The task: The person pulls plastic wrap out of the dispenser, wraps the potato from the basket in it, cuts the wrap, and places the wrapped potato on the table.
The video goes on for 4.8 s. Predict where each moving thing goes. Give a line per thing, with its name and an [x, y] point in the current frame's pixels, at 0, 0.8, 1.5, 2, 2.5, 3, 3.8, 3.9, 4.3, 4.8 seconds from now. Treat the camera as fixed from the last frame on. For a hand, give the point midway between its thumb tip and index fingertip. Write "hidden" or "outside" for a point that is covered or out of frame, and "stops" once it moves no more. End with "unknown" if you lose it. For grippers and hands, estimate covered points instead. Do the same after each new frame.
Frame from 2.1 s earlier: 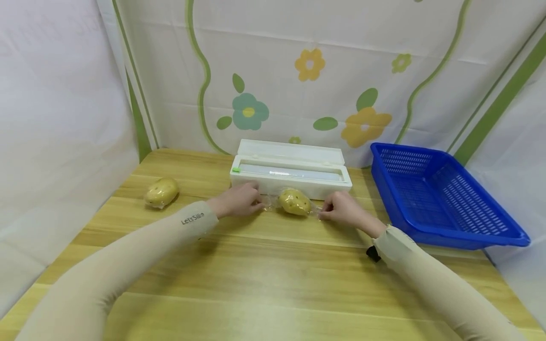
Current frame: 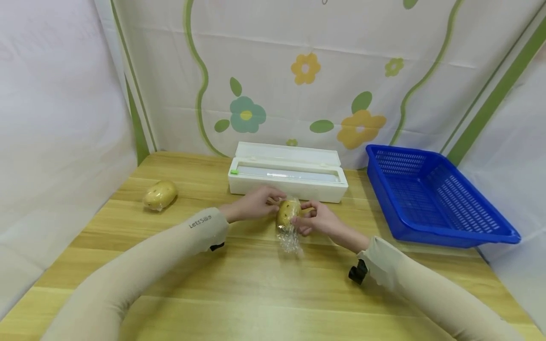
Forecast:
left hand: [282, 205] [287, 224] [305, 239] [305, 242] [302, 246] [300, 249] [298, 249] [299, 248] [302, 242] [301, 240]
right hand: [296, 216] [318, 229] [320, 223] [318, 219] [317, 224] [317, 224] [317, 233] [315, 239] [310, 251] [313, 241]

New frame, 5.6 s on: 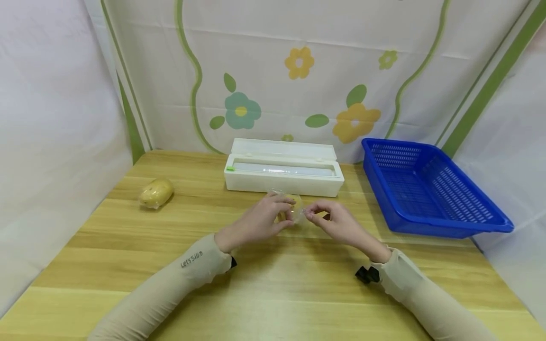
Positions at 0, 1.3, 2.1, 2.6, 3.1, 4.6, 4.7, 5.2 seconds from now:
yellow potato in plastic wrap: [291, 208] [282, 215] stops
left hand: [292, 225] [281, 209] [277, 212] [278, 212] [280, 220] [276, 218] stops
right hand: [306, 217] [290, 210] [289, 215] [287, 212] [290, 221] stops

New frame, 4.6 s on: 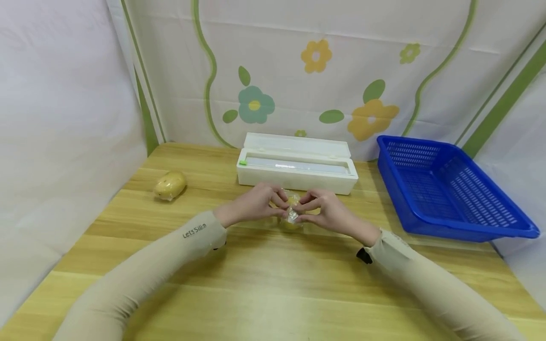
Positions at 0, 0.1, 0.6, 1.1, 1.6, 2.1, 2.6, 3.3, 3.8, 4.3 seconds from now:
yellow potato in plastic wrap: [290, 211] [290, 213] [293, 214] [292, 213] [293, 213] [288, 215] [289, 219] [283, 224] stops
left hand: [289, 215] [288, 215] [287, 218] [287, 216] [288, 214] [291, 214] [280, 214] [276, 210] [270, 221] [270, 234]
right hand: [296, 218] [296, 218] [299, 219] [300, 217] [302, 214] [300, 210] [294, 215] [290, 227] [297, 228] [295, 239]

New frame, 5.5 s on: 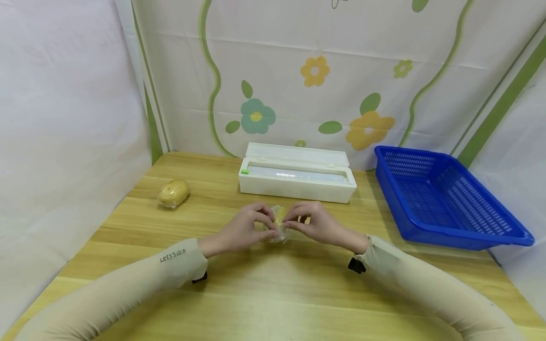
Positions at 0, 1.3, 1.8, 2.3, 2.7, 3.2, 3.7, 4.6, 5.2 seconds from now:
yellow potato in plastic wrap: [278, 223] [283, 231] [283, 232] [285, 233] [285, 233] [286, 233] [285, 233] [287, 226] [288, 220]
left hand: [276, 237] [282, 226] [282, 231] [280, 236] [283, 234] [287, 229] [283, 230] [286, 224] [285, 222]
right hand: [284, 228] [290, 228] [290, 235] [291, 233] [289, 231] [289, 225] [292, 226] [298, 229] [292, 224]

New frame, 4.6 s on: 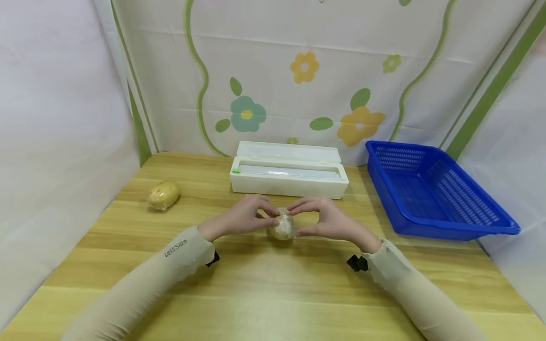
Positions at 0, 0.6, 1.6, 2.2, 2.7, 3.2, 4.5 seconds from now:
yellow potato in plastic wrap: [281, 224] [281, 218] [287, 214] [286, 233] [285, 232] [287, 232] [265, 225]
left hand: [280, 223] [278, 220] [284, 213] [283, 225] [281, 222] [284, 231] [269, 225]
right hand: [291, 227] [285, 223] [291, 205] [291, 231] [290, 229] [297, 223] [302, 212]

